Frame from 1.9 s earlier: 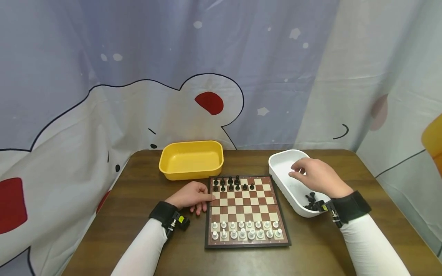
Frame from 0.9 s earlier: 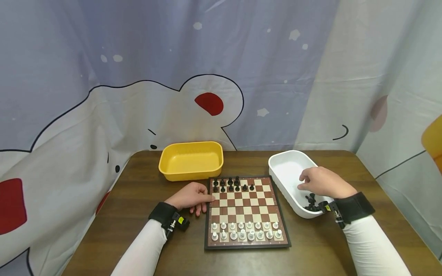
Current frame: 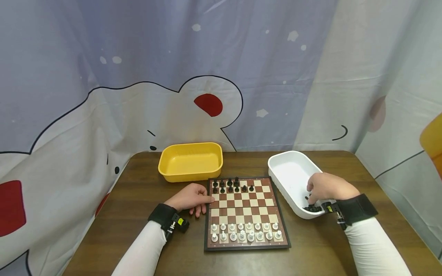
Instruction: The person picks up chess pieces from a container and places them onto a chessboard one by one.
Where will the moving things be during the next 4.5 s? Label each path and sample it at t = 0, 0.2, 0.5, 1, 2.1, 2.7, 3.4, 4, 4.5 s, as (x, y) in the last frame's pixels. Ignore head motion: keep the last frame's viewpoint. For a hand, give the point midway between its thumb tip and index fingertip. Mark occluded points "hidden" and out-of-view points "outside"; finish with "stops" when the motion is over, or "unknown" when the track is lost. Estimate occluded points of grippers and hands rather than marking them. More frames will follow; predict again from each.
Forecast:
black chess rook: hidden hidden hidden hidden hidden hidden (305, 206) (304, 190) (296, 181)
right hand: (305, 196) (307, 198) (309, 199) (310, 201) (305, 203) (309, 206) (305, 202) (300, 191) (293, 181)

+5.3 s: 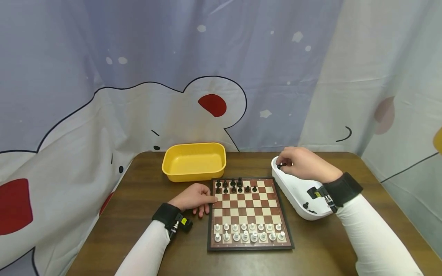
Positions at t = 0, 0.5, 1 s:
black chess rook: (280, 166) (269, 168) (270, 177)
right hand: (277, 166) (266, 167) (266, 177)

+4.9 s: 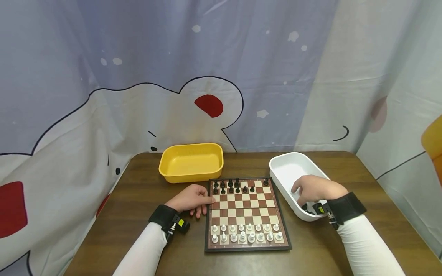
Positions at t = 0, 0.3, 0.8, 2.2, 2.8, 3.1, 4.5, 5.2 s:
right hand: (293, 198) (294, 201) (297, 204) (293, 193) (290, 185) (291, 181) (276, 175) (260, 176)

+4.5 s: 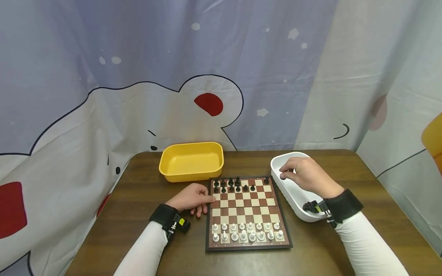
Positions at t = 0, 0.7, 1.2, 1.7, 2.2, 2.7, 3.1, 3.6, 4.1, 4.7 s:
right hand: (277, 174) (261, 175) (252, 175) (247, 176) (250, 178) (249, 179) (249, 180) (248, 177) (262, 168) (281, 171)

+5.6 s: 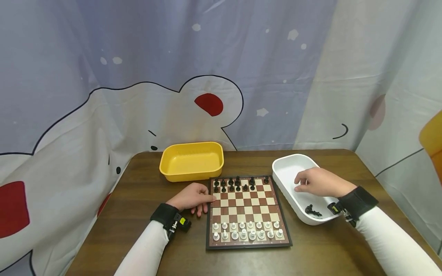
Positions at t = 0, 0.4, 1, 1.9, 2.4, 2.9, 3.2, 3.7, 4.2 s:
black chess pawn: hidden hidden hidden (308, 209) (308, 208) (308, 199) (306, 194) hidden hidden
right hand: (291, 186) (294, 191) (303, 207) (305, 210) (307, 207) (305, 199) (303, 196) (295, 193) (286, 183)

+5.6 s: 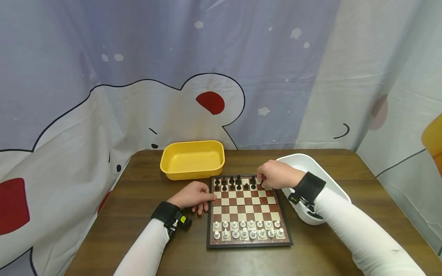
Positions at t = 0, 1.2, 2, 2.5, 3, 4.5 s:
right hand: (260, 182) (258, 184) (272, 172) (286, 176) (292, 183) (310, 211)

